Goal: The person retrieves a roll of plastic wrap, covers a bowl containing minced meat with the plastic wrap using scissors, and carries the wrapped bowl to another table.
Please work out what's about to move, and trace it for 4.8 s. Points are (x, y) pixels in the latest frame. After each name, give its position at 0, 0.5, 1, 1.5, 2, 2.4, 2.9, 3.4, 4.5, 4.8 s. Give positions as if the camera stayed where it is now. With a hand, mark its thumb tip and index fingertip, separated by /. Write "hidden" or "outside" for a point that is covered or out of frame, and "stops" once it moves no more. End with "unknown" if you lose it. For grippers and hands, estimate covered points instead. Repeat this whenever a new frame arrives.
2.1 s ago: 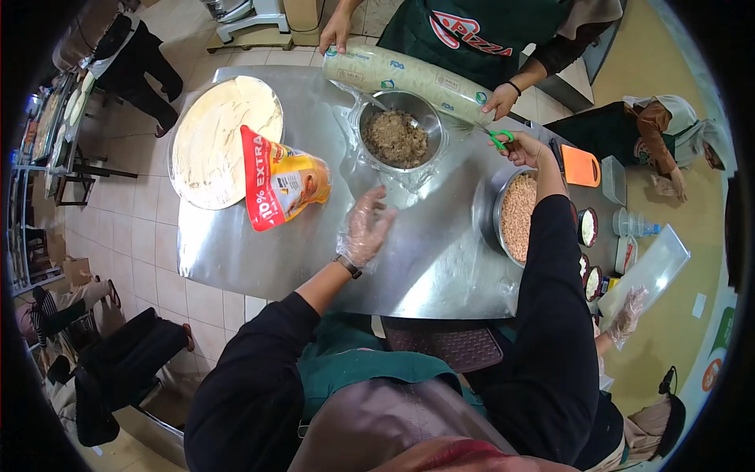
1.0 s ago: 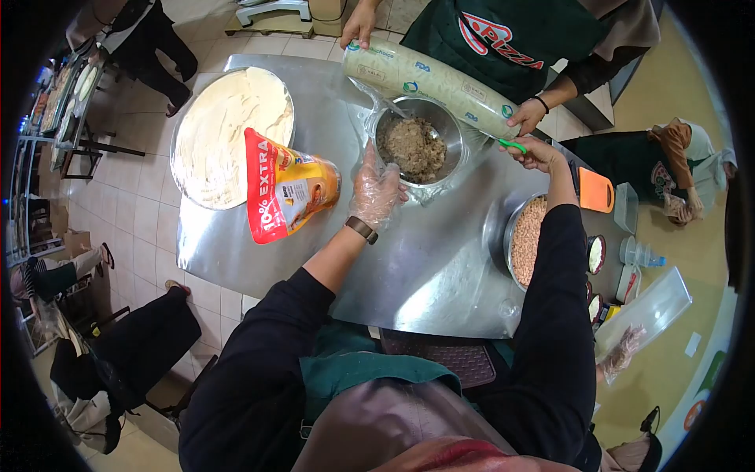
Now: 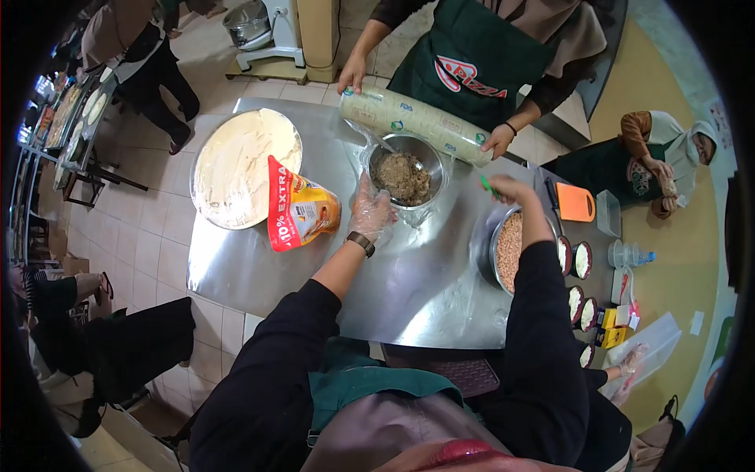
green-handled scissors: (483, 179) (453, 308) (430, 347) (447, 346) (462, 340) (462, 340) (458, 341) (457, 336) (466, 336) (465, 339)
left hand: (388, 196)/(366, 173) (405, 315)/(402, 288) (334, 365)/(332, 351) (310, 361)/(312, 349) (310, 357)/(307, 345) (308, 355)/(306, 342) (310, 364)/(307, 350) stops
right hand: (478, 187)/(485, 189) (449, 311)/(459, 297) (428, 345)/(436, 333) (444, 341)/(451, 333) (456, 334)/(467, 327) (455, 334)/(467, 328) (455, 334)/(465, 326) (454, 328)/(465, 319) (465, 327)/(472, 318) (520, 290)/(528, 288)

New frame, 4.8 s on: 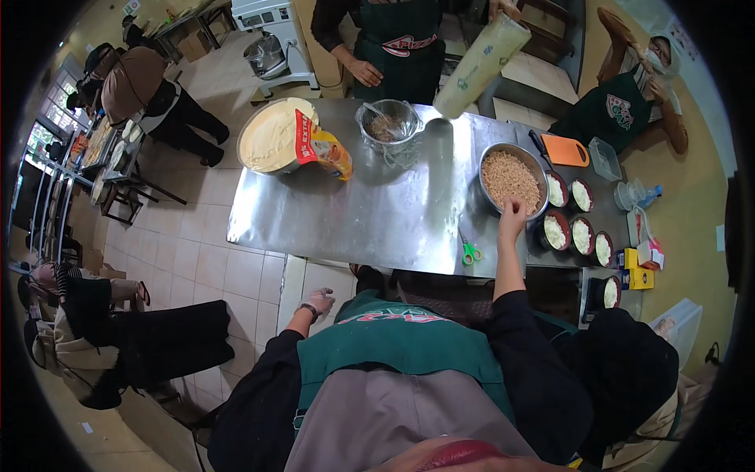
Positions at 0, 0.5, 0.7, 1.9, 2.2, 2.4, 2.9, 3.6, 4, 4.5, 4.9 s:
roll of plastic wrap: (481, 67) (481, 67) (431, 105) (330, 173) (322, 194) (295, 215) (316, 228) (366, 215) (360, 208) stops
left hand: (333, 300)/(331, 292) (346, 281)/(344, 270) (358, 269)/(359, 255) (412, 191)/(428, 145) (380, 205)/(375, 163) (331, 220)/(311, 189) (265, 221)/(252, 215) (319, 238)/(321, 215) (318, 234)/(321, 213) (318, 234)/(320, 213) (360, 234)/(365, 213)
right hand: (507, 198)/(515, 197) (482, 110)/(522, 89) (460, 109)/(501, 82) (418, 204)/(427, 147) (437, 189)/(439, 184) (422, 196)/(414, 200) (425, 202)/(419, 206) (457, 246)/(456, 228) (451, 232)/(448, 223) (445, 229)/(442, 226) (437, 234)/(438, 231)

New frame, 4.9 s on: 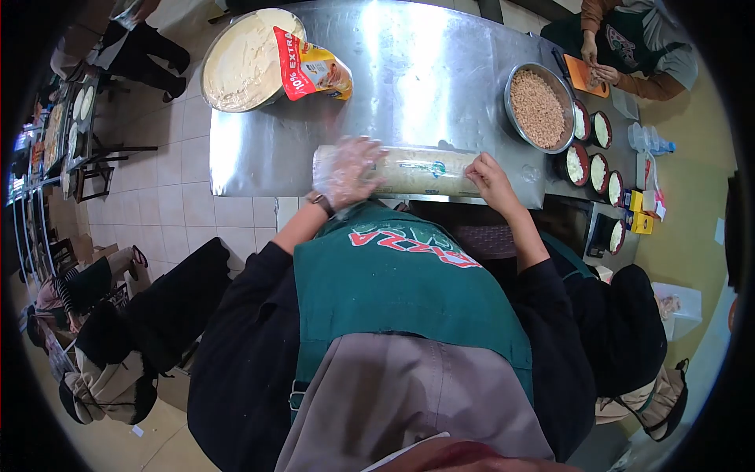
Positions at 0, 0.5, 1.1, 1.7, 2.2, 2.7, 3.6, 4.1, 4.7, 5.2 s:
roll of plastic wrap: (399, 171) (406, 166) (408, 166) (407, 168) (408, 162) (408, 161) (414, 162) (417, 161) (401, 163) (401, 163)
large steel bowl of minced meat: (540, 109) (540, 109) (540, 109) (540, 109) (540, 109) (540, 109) (540, 109) (540, 109) (538, 107) (455, 83)
left hand: (382, 180)/(386, 153) (439, 180)/(443, 172) (395, 176)/(401, 153) (422, 181)/(423, 178) (396, 169)/(397, 154) (384, 166)/(387, 144) (355, 163)/(353, 148) (351, 157)/(358, 148) (355, 171)/(363, 165) (356, 173)/(366, 165)
right hand: (471, 176)/(472, 172) (479, 177)/(479, 175) (463, 187)/(467, 180) (455, 187)/(457, 183) (456, 168)/(460, 165) (455, 162)/(460, 160) (488, 166)/(492, 162) (492, 158)/(493, 161) (526, 127)/(522, 125) (490, 116)/(491, 114)

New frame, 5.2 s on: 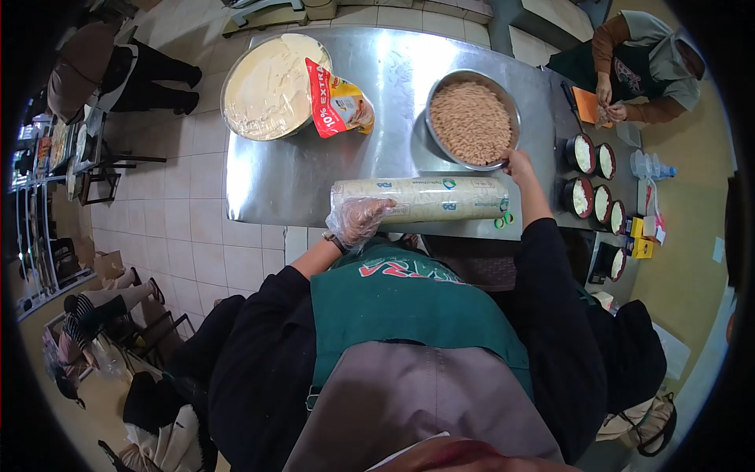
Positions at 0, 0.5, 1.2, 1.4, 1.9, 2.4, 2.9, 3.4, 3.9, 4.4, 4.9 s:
roll of plastic wrap: (420, 201) (428, 207) (426, 201) (424, 204) (431, 195) (432, 201) (434, 206) (440, 199) stops
large steel bowl of minced meat: (472, 120) (460, 135) stops
left hand: (381, 211)/(391, 205) (390, 211)/(400, 206) (398, 205)/(409, 199) (402, 204)/(413, 198) (395, 208)/(411, 202) (397, 238)/(426, 230) (390, 269)/(446, 262) (485, 172)/(523, 160) (508, 9)/outside (450, 53)/(445, 50) (438, 89)/(443, 81)
right hand: (504, 154)/(505, 152) (498, 166)/(501, 162) (498, 223)/(500, 224) (504, 230)/(505, 234) (522, 249)/(521, 252) (547, 278)/(546, 280) (578, 309)/(579, 308) (628, 277)/(628, 273) (627, 115)/(624, 115) (517, 94)/(519, 97) (498, 109)/(503, 106)

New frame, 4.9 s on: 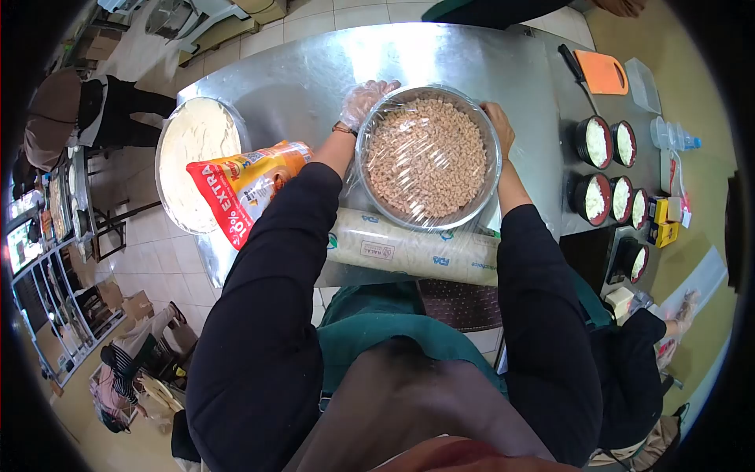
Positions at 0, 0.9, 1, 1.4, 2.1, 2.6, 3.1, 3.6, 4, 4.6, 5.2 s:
roll of plastic wrap: (414, 248) (414, 248) (414, 248) (414, 248) (414, 248) (414, 248) (408, 243) (400, 253) (401, 258) (392, 268) (388, 270)
large steel bowl of minced meat: (427, 157) (425, 162) (424, 163) (422, 161) (426, 163) (435, 143) (431, 153) (437, 146) stops
left hand: (391, 102)/(396, 87) (358, 153)/(350, 147) (357, 157)/(350, 155) (355, 154)/(354, 153) (364, 140)/(364, 128) (385, 140)/(361, 112) (317, 240)/(299, 216) (312, 226)/(303, 211) (312, 250)/(298, 230) (312, 244)/(290, 215) (305, 231)/(300, 212)
right hand: (477, 114)/(482, 108) (490, 137)/(487, 128) (489, 139)/(485, 131) (487, 137)/(484, 143) (505, 166)/(493, 150) (513, 152)/(487, 150) (370, 199)/(373, 158) (347, 175)/(340, 145) (365, 203)/(364, 165) (368, 207)/(371, 167) (369, 209)/(376, 167)

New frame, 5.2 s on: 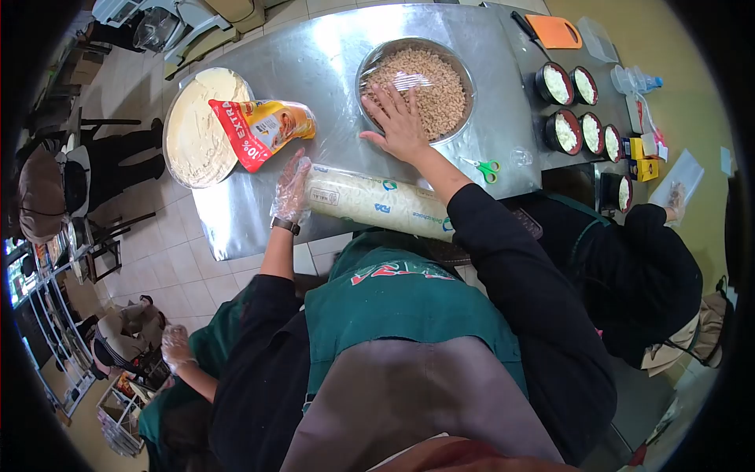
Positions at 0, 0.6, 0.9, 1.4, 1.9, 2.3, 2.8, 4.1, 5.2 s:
green-handled scissors: (483, 168) (482, 168) (488, 167) (503, 199) (484, 201) (480, 201) (470, 200) (433, 193) (397, 189)
right hand: (364, 135)/(366, 98) (494, 178)/(494, 167) (498, 177)/(498, 162) (505, 207)/(499, 202) (495, 213)/(486, 204) (485, 211)/(481, 205) (478, 212)/(475, 200) (441, 206)/(443, 194) (405, 202)/(412, 189)

